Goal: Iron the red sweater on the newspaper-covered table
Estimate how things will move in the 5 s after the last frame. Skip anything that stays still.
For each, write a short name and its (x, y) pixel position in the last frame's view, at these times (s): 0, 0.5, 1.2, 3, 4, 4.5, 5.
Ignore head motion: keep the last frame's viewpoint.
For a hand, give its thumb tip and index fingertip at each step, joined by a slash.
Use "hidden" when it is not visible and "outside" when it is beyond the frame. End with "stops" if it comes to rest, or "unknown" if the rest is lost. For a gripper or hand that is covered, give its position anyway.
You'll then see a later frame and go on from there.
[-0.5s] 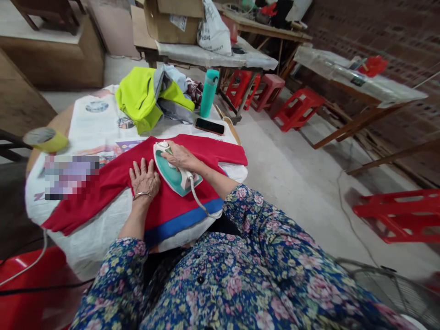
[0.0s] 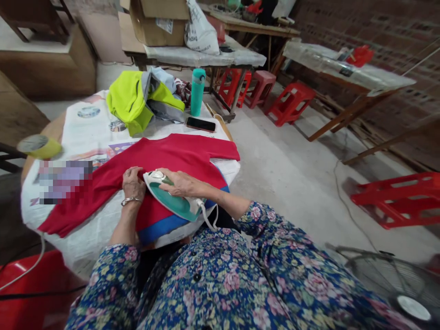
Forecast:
white and teal iron: (172, 193) (219, 192) (212, 155) hidden (151, 166) (144, 175) (138, 175)
left hand: (138, 178)/(142, 168) (152, 175)/(150, 168) (185, 201)/(185, 191) (185, 209)/(183, 203) (178, 207)/(174, 194) (158, 215)/(149, 203) (159, 214)/(149, 202)
right hand: (158, 188)/(152, 176) (208, 182)/(203, 167) (202, 142)/(199, 138) unknown

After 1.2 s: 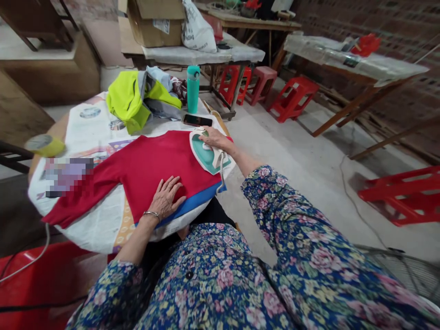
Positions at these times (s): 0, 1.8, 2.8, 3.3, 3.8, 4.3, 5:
white and teal iron: (208, 150) hidden (148, 163) (141, 171) (135, 171) (157, 186) (198, 206)
left hand: (182, 196)/(183, 187) (182, 204)/(181, 198) (175, 203)/(172, 190) (156, 210)/(147, 198) (156, 209)/(148, 198) (149, 207)/(133, 195) (153, 203)/(145, 193)

